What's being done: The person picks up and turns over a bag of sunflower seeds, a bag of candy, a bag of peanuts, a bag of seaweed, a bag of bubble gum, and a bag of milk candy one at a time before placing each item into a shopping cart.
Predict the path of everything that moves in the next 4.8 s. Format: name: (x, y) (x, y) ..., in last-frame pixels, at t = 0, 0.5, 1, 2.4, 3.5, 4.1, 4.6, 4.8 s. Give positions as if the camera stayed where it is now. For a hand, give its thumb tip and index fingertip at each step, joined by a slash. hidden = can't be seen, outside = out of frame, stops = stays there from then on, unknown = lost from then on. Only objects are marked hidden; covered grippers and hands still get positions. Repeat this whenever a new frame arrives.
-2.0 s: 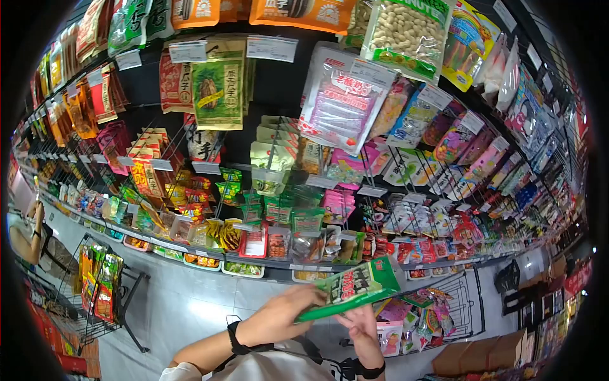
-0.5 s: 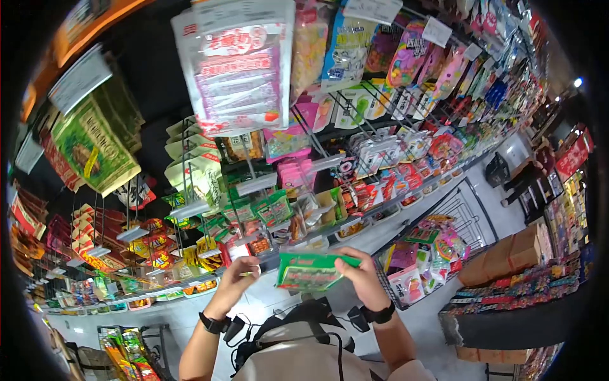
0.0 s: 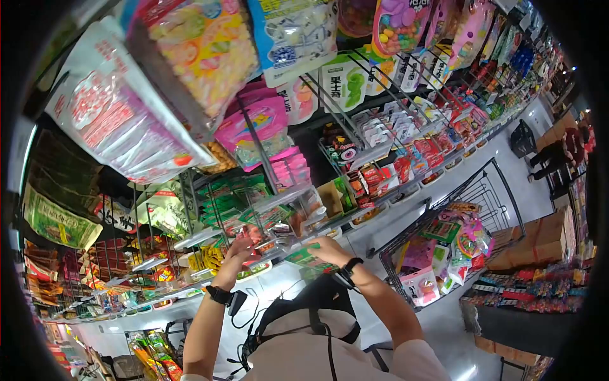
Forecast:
green seaweed bag: (309, 259) (276, 230) (268, 229) (266, 215) stops
left hand: (249, 250)/(250, 240) (259, 245)/(260, 241) (259, 247)/(259, 242) (250, 248)/(254, 245) (217, 318)/(217, 310) (231, 340)/(235, 337) (286, 314)/(287, 310) (324, 299)/(324, 295)
right hand: (308, 250)/(306, 245) (280, 238)/(279, 232) (272, 237)/(270, 233) (267, 219)/(267, 214) (258, 346)/(251, 339) unknown

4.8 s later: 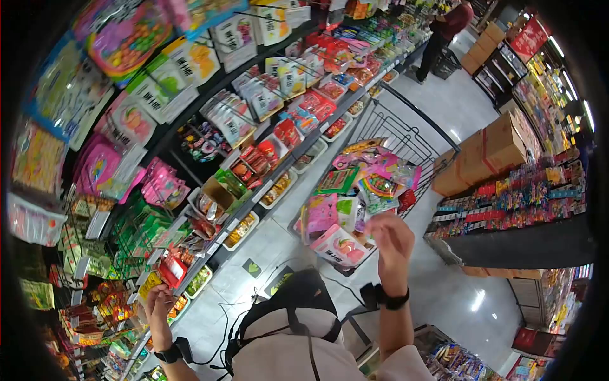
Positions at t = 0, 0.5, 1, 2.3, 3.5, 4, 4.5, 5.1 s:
green seaweed bag: (337, 181) (337, 181) (338, 181) (163, 372) (131, 348) (137, 349) (144, 352) (136, 361)
left hand: (159, 293)/(164, 290) (171, 282)/(174, 276) (169, 312)/(171, 306) outside/(129, 372) (127, 379)/(120, 361) outside/(131, 365) outside/(134, 371) outside/(131, 372)
right hand: (377, 234)/(374, 228) (367, 197)/(366, 196) (344, 184)/(345, 182) (171, 379)/(165, 365) (130, 348)/(136, 345) (136, 348)/(145, 344) (150, 344)/(155, 338) (130, 350)/(127, 332)

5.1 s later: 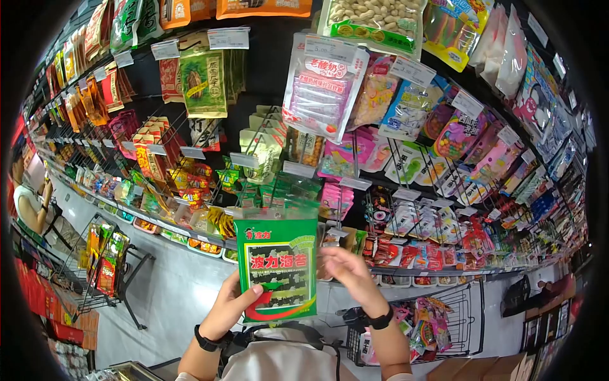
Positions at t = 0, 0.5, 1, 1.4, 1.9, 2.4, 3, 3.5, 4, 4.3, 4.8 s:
green seaweed bag: (278, 268) (167, 261) (103, 235) (82, 216) (91, 234) (109, 242) (90, 211) (114, 169) (202, 99) (193, 129) (203, 129)
left hand: (261, 287)/(263, 268) (248, 289)/(253, 271) (228, 301)/(235, 275) (207, 290)/(198, 254) (209, 301)/(218, 279) (216, 303)/(225, 286) (188, 286)/(193, 269) (218, 277)/(215, 251) (241, 255)/(240, 221) (222, 249)/(217, 223) (228, 247)/(225, 227)
right hand: (327, 266)/(320, 253) (290, 289)/(291, 260) (258, 283)/(262, 264) (240, 276)/(232, 268) (252, 295)/(238, 289) (259, 295)/(258, 283) (237, 273)/(233, 267) (234, 280)/(248, 253) (264, 260)/(260, 244) (256, 243)/(246, 239) (254, 232)/(254, 226)

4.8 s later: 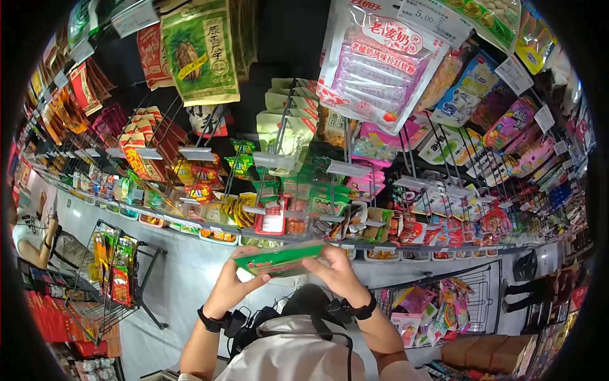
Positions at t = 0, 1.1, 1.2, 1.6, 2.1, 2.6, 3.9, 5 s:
green seaweed bag: (281, 259) (306, 218) (306, 221) (307, 216) (306, 203) (318, 202) (333, 202) (333, 202)
left hand: (268, 278)/(259, 252) (297, 218)/(291, 212) (296, 217)/(290, 212) (295, 220)/(292, 214) (265, 223)/(264, 216) (259, 233)/(259, 227) (365, 289)/(361, 295) (412, 298)/(410, 302)
right hand: (304, 263)/(299, 251) (307, 227)/(310, 217) (307, 226)/(306, 220) (308, 216)/(307, 212) (311, 196)/(309, 200) (320, 220)/(318, 214) (426, 346)/(425, 342) (450, 321)/(445, 321)

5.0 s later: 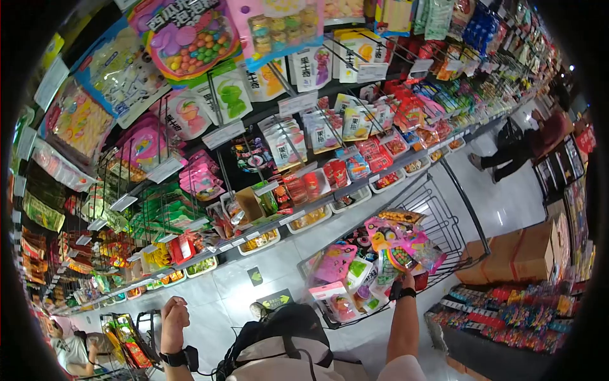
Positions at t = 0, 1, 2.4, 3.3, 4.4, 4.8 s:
pink rainbow bubble gum bag: (402, 255) (362, 307) (73, 331) (90, 338) (105, 360) (142, 366)
left hand: (179, 303)/(183, 306) (151, 312)/(157, 314) (105, 359)/(101, 344) (121, 361)/(122, 351) (141, 380)/(133, 371) (151, 368)/(153, 347)
right hand: (408, 265)/(402, 268) (380, 314)/(383, 309) (131, 370)/(128, 349) (150, 372)/(143, 347) (159, 367)/(162, 345) (194, 375)/(197, 348)

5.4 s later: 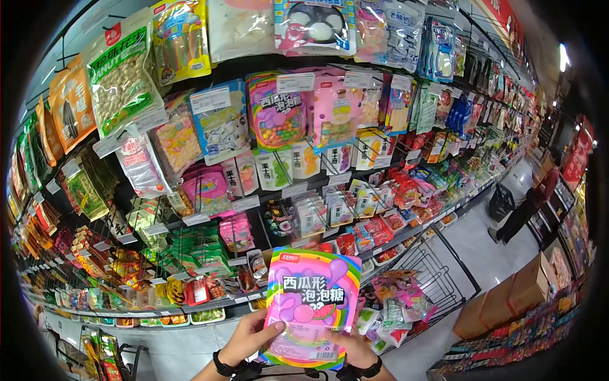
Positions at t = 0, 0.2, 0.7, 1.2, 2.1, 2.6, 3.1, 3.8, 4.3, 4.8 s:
pink rainbow bubble gum bag: (309, 309) (328, 300) (324, 259) (387, 204) (301, 140) (300, 130) (300, 129) (296, 128) (277, 113) (270, 103)
left hand: (282, 326)/(284, 317) (302, 319)/(302, 310) (311, 299)/(303, 286) (365, 270)/(374, 243) (291, 122)/(285, 87) (293, 116)/(292, 80) (294, 113)/(292, 77) (302, 111)/(288, 72) (295, 170)/(297, 138) (276, 191)/(280, 173)
right hand: (324, 335)/(321, 316) (340, 327)/(335, 310) (362, 302)/(365, 276) (378, 256)/(384, 242) (325, 154)/(331, 149) (322, 140)/(328, 138) (319, 133)/(325, 131) (312, 124)/(318, 123) (292, 113)/(301, 111) (283, 107)/(287, 117)

